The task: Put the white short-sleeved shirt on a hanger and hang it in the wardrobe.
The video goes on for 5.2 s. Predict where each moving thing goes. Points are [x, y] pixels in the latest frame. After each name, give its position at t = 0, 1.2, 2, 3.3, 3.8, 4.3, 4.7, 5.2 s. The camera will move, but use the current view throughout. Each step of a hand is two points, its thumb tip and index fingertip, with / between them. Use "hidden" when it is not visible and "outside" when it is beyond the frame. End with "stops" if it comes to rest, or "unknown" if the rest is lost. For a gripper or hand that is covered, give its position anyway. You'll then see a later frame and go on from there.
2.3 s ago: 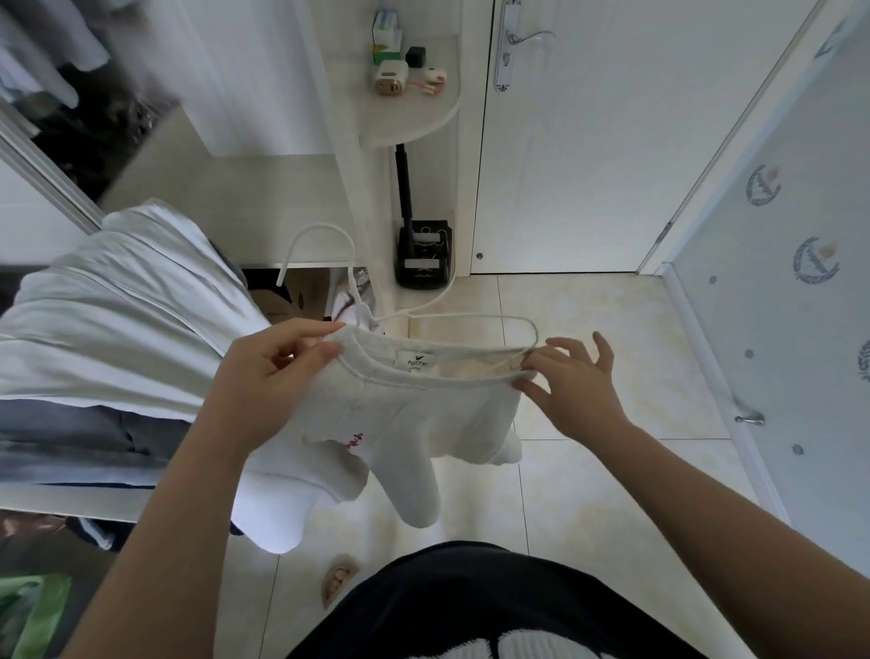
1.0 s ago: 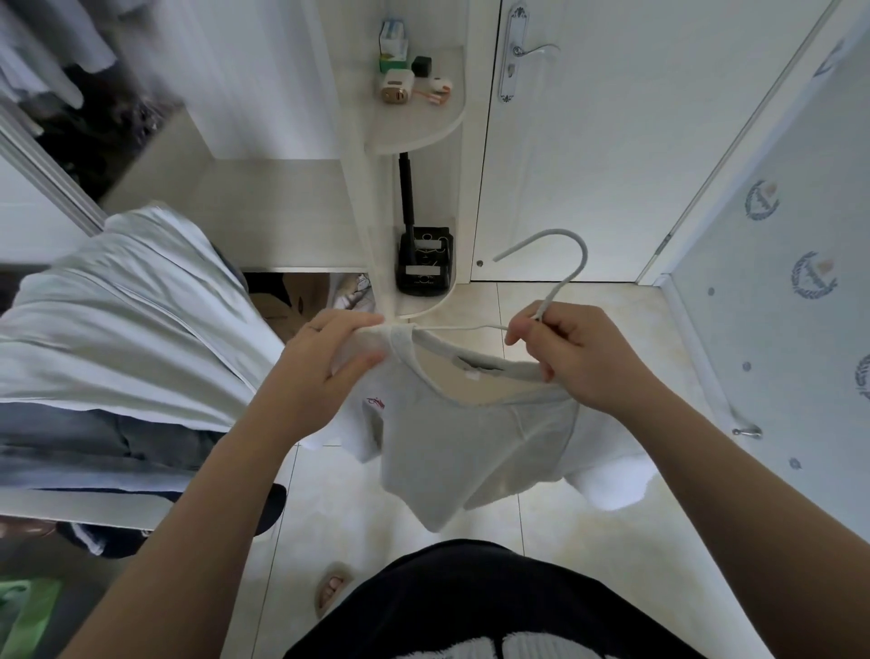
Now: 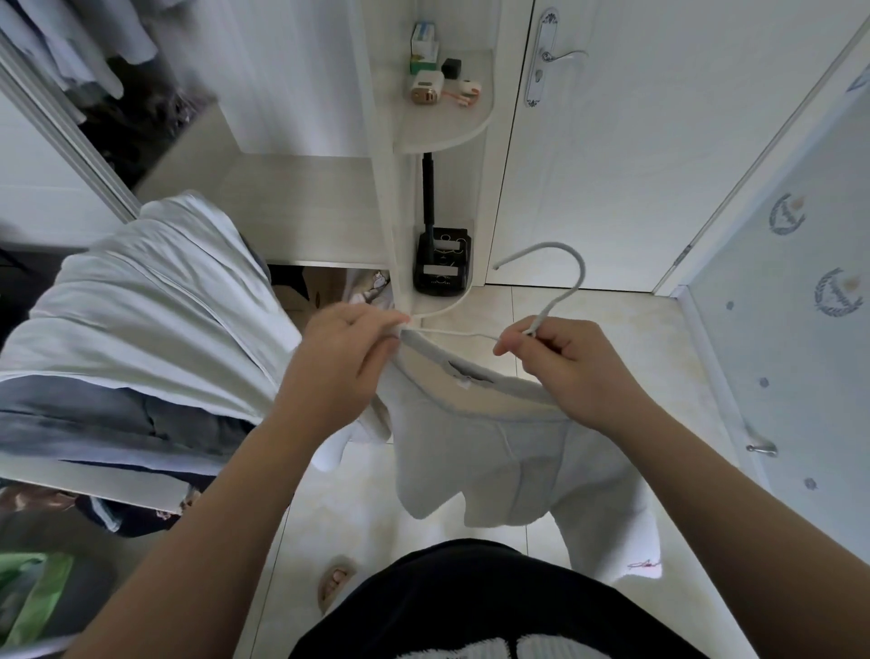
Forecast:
white short-sleeved shirt: [483, 455] [438, 387] [438, 314] outside outside outside outside outside
white clothes hanger: [525, 334] [436, 269] [458, 89] outside outside outside outside outside
left hand: [384, 334]/[396, 321] [313, 299]/[332, 293] [240, 166]/[264, 173] outside outside outside outside outside
right hand: [506, 339]/[498, 359] [564, 328]/[563, 305] [570, 184]/[579, 209] outside outside outside outside outside

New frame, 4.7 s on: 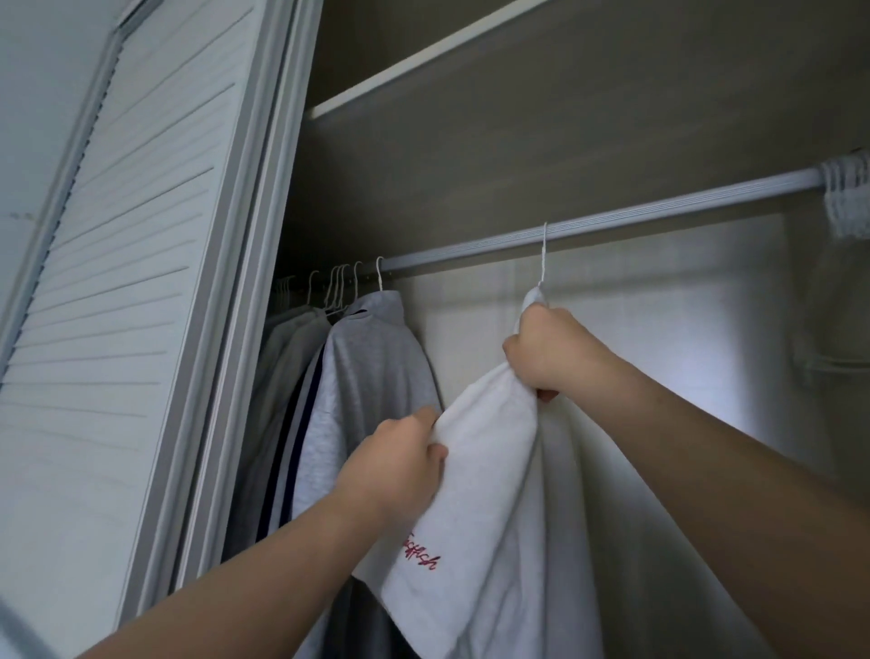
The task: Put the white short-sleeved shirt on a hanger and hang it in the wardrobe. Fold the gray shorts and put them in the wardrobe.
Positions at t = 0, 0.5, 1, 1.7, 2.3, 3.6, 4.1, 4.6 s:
white short-sleeved shirt: [489, 516] [407, 489] [389, 496] hidden hidden hidden hidden hidden
white clothes hanger: [542, 279] [417, 305] [403, 307] hidden hidden hidden hidden hidden
left hand: [441, 437]/[433, 443] [352, 444]/[354, 453] [324, 464]/[330, 462] unknown
right hand: [522, 338]/[536, 333] [412, 358]/[421, 355] [372, 375]/[391, 352] unknown

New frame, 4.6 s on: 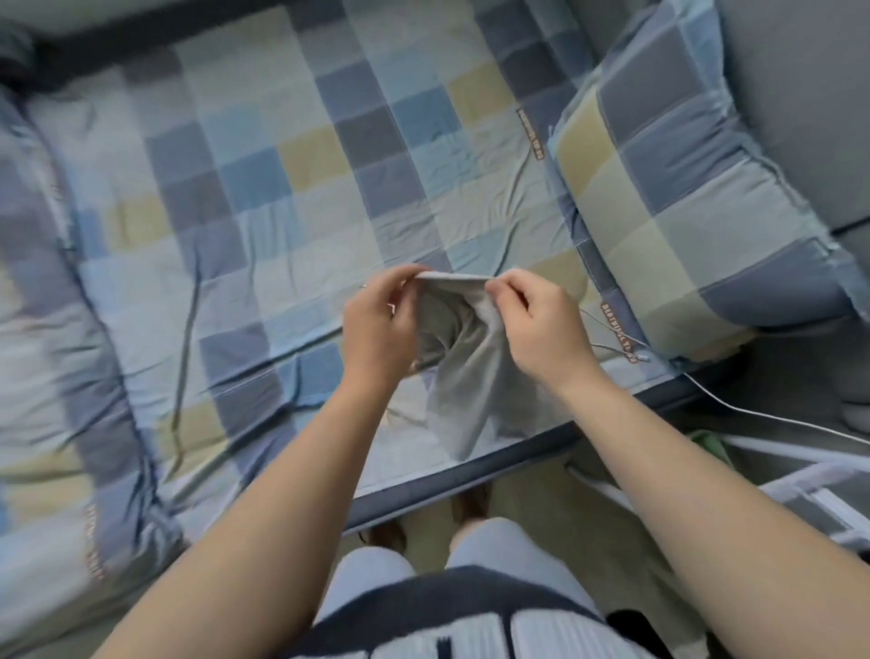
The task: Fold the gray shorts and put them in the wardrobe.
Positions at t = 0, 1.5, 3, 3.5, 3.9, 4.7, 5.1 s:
gray drawstring shorts: [476, 360] outside outside outside [58, 569] [73, 568] [37, 577]
left hand: [410, 285]/[424, 272] outside outside outside outside outside outside
right hand: [493, 280]/[497, 308] outside outside [97, 491]/[69, 488] [348, 372]/[328, 363] [313, 375]/[321, 381] [323, 384]/[299, 384]

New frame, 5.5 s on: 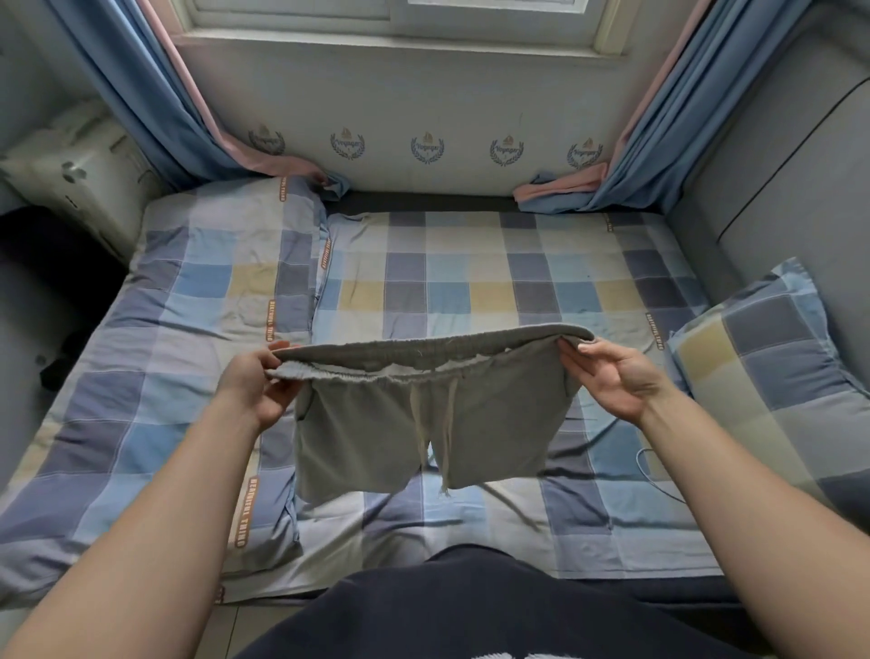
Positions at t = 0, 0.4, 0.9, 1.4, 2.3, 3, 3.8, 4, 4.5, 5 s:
gray drawstring shorts: [432, 414] [444, 331] [458, 175] [451, 106] [485, 78] [496, 284] [515, 416] [502, 473] [493, 460] [489, 468]
left hand: [278, 370]/[286, 347] [291, 277]/[304, 234] outside outside outside [447, 192]/[452, 184] [469, 452]/[471, 449] [454, 545]/[457, 549] [458, 485]/[461, 484] [462, 457]/[424, 455]
right hand: [577, 354]/[569, 335] [615, 226]/[613, 217] outside outside outside [554, 198]/[548, 184] [570, 457]/[548, 438] [552, 548]/[541, 542] [526, 479]/[530, 479] [520, 445]/[545, 440]

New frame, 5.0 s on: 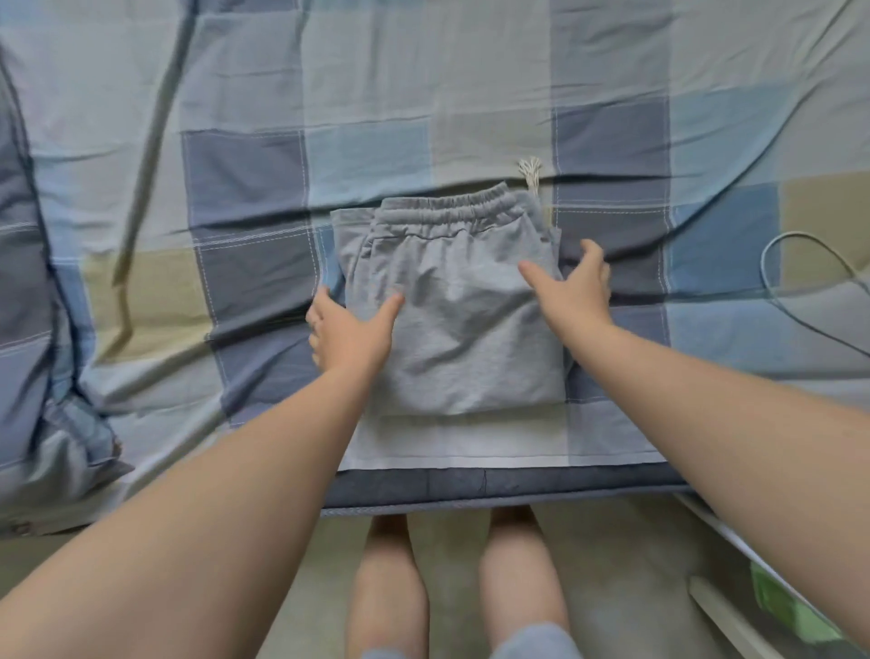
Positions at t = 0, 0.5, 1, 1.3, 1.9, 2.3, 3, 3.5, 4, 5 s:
gray drawstring shorts: [455, 310] [462, 346] [446, 617] outside hidden hidden hidden outside outside outside
left hand: [396, 294]/[324, 289] [415, 343]/[398, 333] [295, 613]/[294, 546] unknown
right hand: [522, 262]/[579, 241] [508, 330]/[513, 321] outside/[584, 606] unknown

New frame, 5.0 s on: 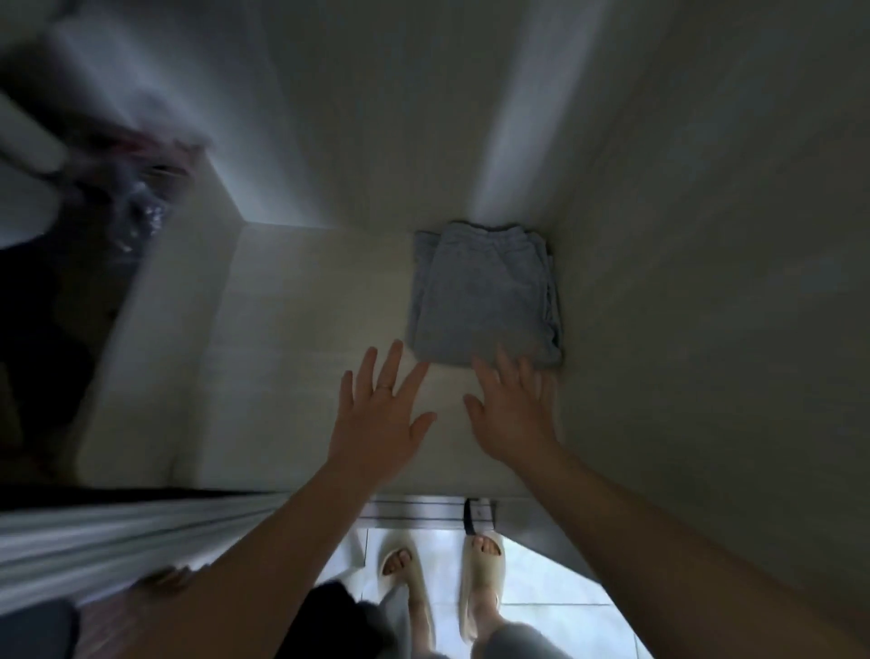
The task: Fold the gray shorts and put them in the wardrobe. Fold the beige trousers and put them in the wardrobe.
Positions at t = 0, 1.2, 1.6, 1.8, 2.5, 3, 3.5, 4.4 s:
beige trousers: [344, 645] [344, 645] [268, 644] [271, 655] outside hidden outside outside
right hand: [467, 394]/[476, 352] outside outside outside unknown

